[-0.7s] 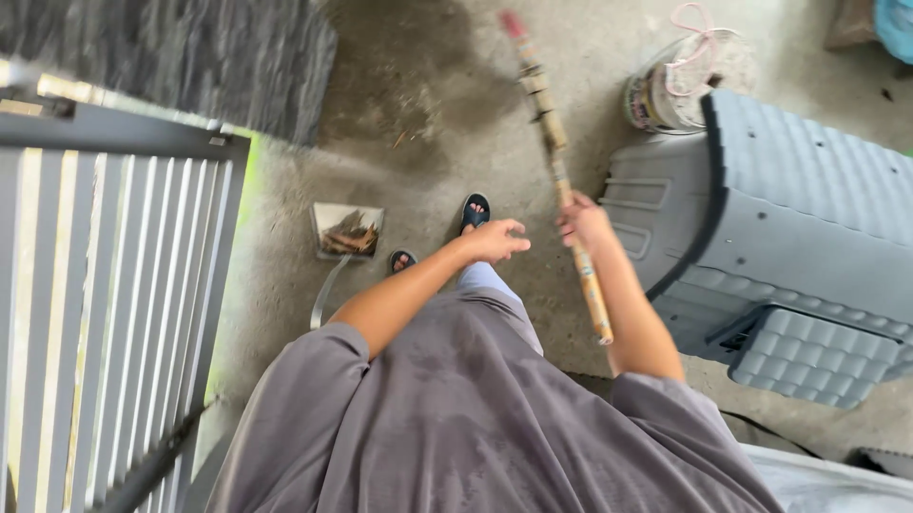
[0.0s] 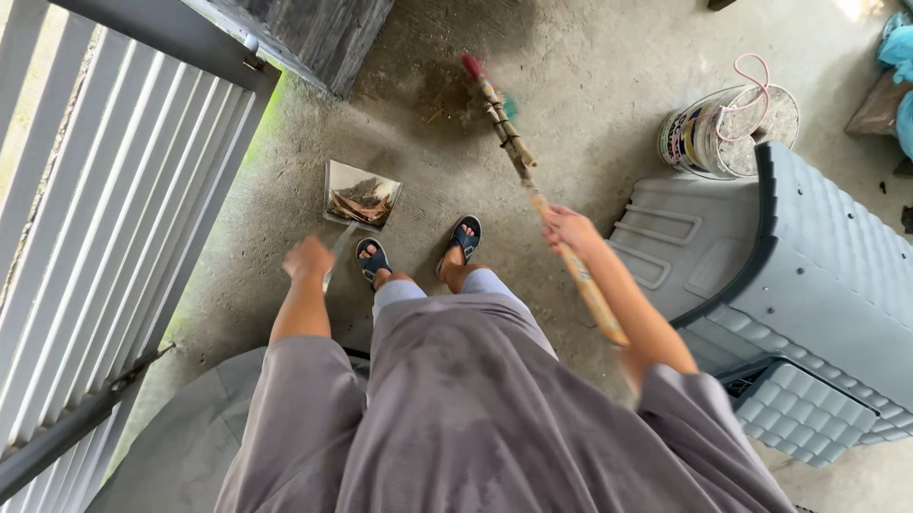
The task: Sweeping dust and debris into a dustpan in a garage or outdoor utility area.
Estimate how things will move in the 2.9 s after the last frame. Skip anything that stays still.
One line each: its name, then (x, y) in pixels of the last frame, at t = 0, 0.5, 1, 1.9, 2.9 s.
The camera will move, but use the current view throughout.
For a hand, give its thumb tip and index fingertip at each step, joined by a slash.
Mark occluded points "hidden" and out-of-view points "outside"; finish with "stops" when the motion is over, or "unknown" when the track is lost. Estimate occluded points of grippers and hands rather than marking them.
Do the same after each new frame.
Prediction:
wooden-handled broom with red and green bristles: (528, 182) (503, 147) (510, 154) (444, 188) (397, 194)
long-handled metal dustpan: (359, 197) (366, 193) (383, 170) (402, 139) (384, 147)
left hand: (339, 248)/(314, 245) (345, 258)/(341, 260) (348, 221)/(341, 222) (372, 181)/(372, 187) (344, 189)/(346, 193)
right hand: (548, 213)/(544, 203) (498, 173)/(508, 164) (510, 185)/(515, 165) (437, 233)/(448, 216) (383, 224)/(394, 215)

